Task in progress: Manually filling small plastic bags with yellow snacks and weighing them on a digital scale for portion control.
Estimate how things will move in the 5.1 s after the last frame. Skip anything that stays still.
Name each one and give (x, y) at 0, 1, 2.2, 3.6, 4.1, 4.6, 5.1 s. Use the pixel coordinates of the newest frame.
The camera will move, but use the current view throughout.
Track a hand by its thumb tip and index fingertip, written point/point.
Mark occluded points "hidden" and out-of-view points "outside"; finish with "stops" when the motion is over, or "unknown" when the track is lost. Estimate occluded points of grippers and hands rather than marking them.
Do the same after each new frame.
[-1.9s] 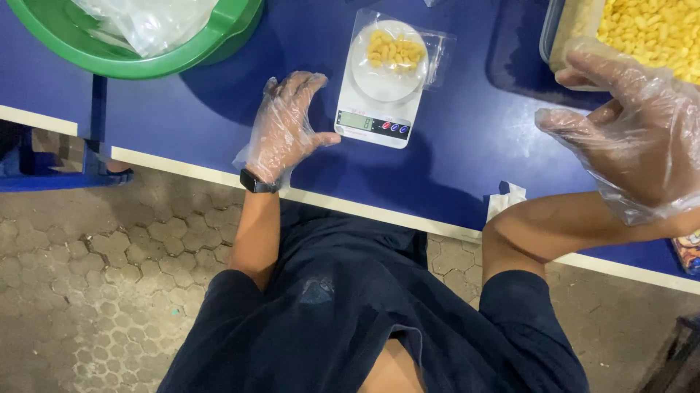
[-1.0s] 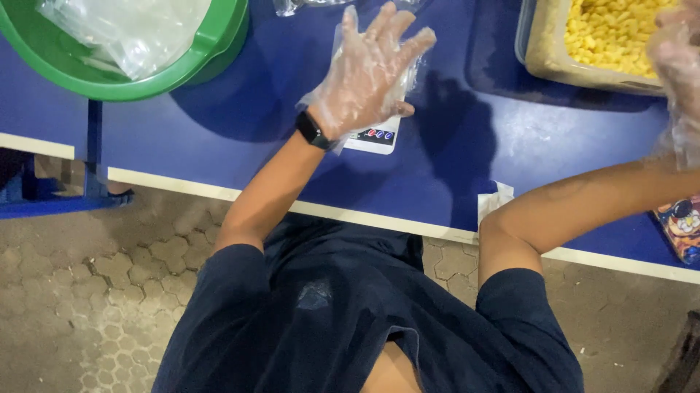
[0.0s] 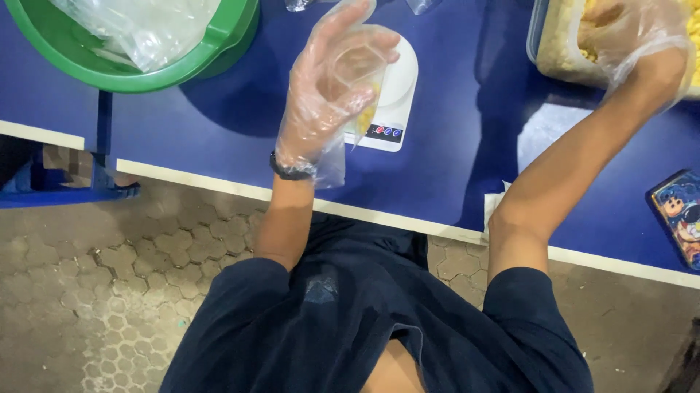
small clear bag of yellow snacks: (361, 96) (368, 161) (384, 69) (397, 61) (397, 61) (384, 101) (382, 116)
left hand: (384, 87)/(365, 5) (405, 189)/(428, 101) (420, 89)/(448, 24) (354, 133)/(340, 82) (447, 80)/(452, 6) (434, 120)/(432, 74) (429, 146)/(432, 82)
right hand: (642, 36)/(634, 24) (528, 118)/(510, 107) (521, 121)/(529, 89) (585, 85)/(598, 71) (690, 14)/outside (606, 25)/(621, 37) (598, 26)/(586, 28)

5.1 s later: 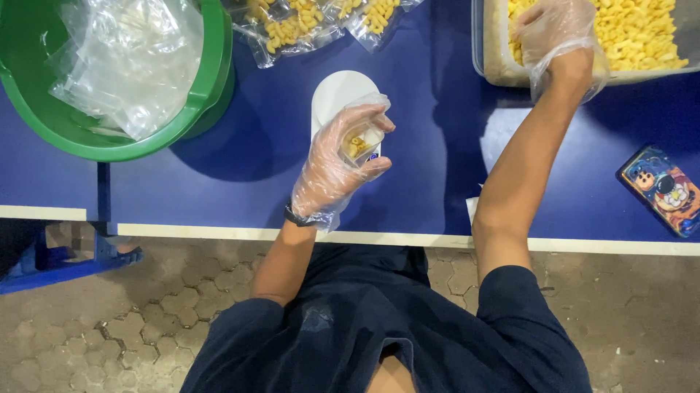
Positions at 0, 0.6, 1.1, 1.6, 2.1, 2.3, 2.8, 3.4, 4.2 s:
small clear bag of yellow snacks: (359, 143) (362, 147) (358, 147) (367, 156) (369, 159) (368, 161) (370, 168) (359, 156) (336, 94)
pinch of yellow snack pieces: hidden hidden hidden hidden hidden (496, 51) (407, 156) hidden hidden
left hand: (392, 159)/(385, 106) (392, 162)/(387, 109) (396, 164)/(387, 106) (411, 176)/(404, 116) (419, 170)/(417, 121) (417, 170)/(414, 124) (392, 188)/(394, 134) (385, 170)/(377, 117) (390, 126)/(392, 61)
right hand: (534, 35)/(525, 38) (522, 41)/(508, 35) (519, 42)/(510, 38) (511, 22)/(553, 1) (496, 23)/outside (468, 42)/(483, 13) (403, 149)/(384, 136) (401, 170)/(386, 125) (406, 124)/(407, 91)

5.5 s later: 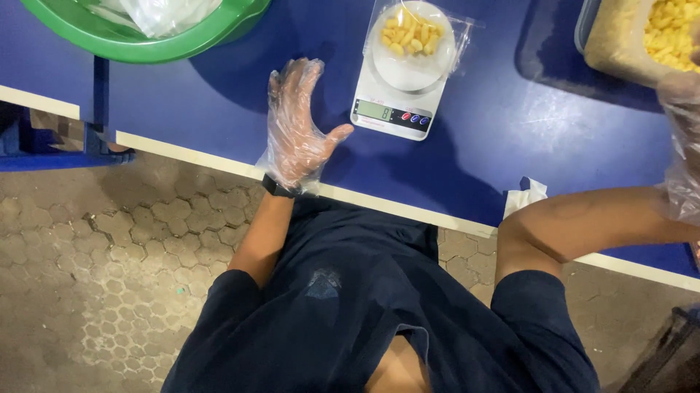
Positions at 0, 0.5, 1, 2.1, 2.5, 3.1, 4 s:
small clear bag of yellow snacks: (412, 36) (412, 36) (442, 56) (465, 130) (462, 134) (454, 149) (420, 47)
left hand: (354, 126)/(319, 65) (433, 70)/(466, 5) (490, 106)/(504, 18) (524, 188)/(544, 102) (510, 190)/(536, 102) (489, 209)/(519, 105) (456, 90)/(460, 3)

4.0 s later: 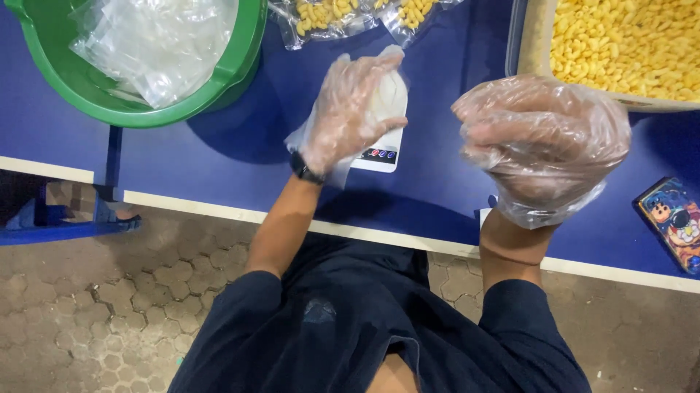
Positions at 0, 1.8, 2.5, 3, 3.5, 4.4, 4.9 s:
small clear bag of yellow snacks: (381, 96) (383, 96) (383, 96) (416, 95) (467, 126) (418, 190) (418, 199)
left hand: (409, 123)/(400, 59) (330, 159)/(296, 113) (389, 106)/(404, 57) (450, 124)/(456, 51) (554, 136)/(566, 93) (495, 184)/(483, 168) (500, 190)/(482, 182)

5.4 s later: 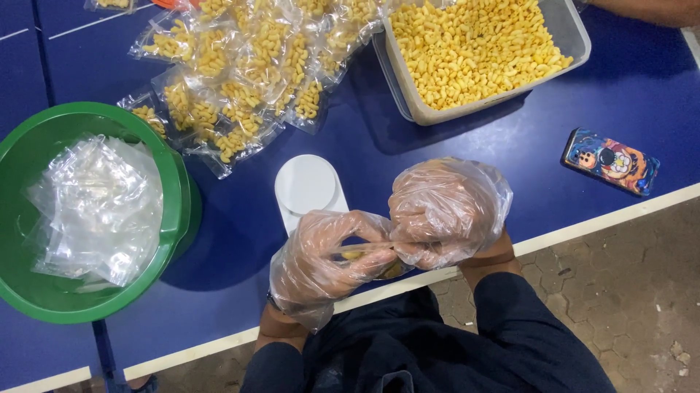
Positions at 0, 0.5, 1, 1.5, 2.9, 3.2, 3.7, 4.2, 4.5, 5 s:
small clear bag of yellow snacks: (372, 258) (396, 221) (319, 158) (235, 134) (345, 192) (346, 188) (359, 190) (356, 209) (352, 206) (336, 217)
left hand: (405, 250)/(400, 232) (394, 254)/(398, 215) (327, 196)/(316, 174) (248, 163)/(244, 153) (371, 216)/(352, 188) (368, 211)/(351, 193) (359, 192)/(353, 178) (346, 208)/(354, 190) (325, 214)/(342, 187) (315, 206)/(326, 201)
right hand: (394, 242)/(413, 231) (428, 211)/(439, 202) (523, 177)/(507, 173) (524, 179)/(501, 167) (354, 230)/(383, 210) (362, 227)/(367, 195) (363, 169)/(363, 160) (370, 197)/(348, 193) (370, 178)/(362, 170) (357, 183)/(363, 175)

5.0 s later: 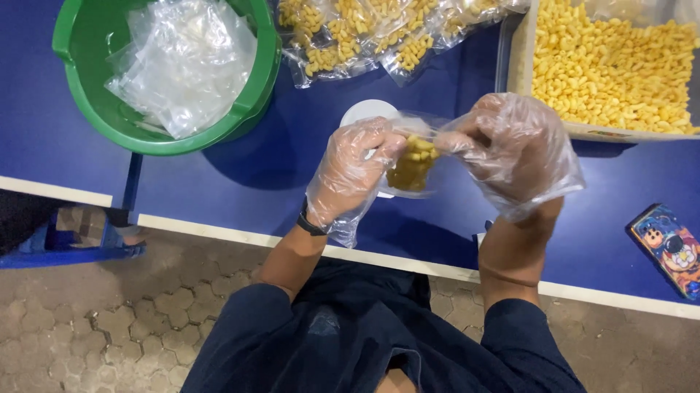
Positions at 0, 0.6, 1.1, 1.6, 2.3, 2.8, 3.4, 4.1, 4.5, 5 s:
small clear bag of yellow snacks: (413, 159) (417, 153) (334, 50) (319, 22) (321, 36) stops
small empty clear plastic bag: hidden hidden hidden hidden hidden hidden (178, 77) (374, 116) (370, 120) (366, 150)
left hand: (399, 139)/(409, 141) (402, 180)/(406, 163) (331, 63)/(327, 49) (315, 45)/(293, 29) (335, 135)/(315, 88) (206, 116)/(204, 45) (216, 94)/(155, 11) (351, 135)/(335, 58) (365, 157)/(360, 62) (384, 163)/(390, 113)
right hand: (449, 138)/(455, 134) (457, 129)/(459, 127) (461, 118)/(473, 110) (469, 115)/(477, 107) (465, 109)/(478, 108) (479, 110)/(495, 103) (451, 108)/(458, 99) (421, 113)/(426, 123) (414, 162)/(391, 135) (421, 137)/(416, 123)

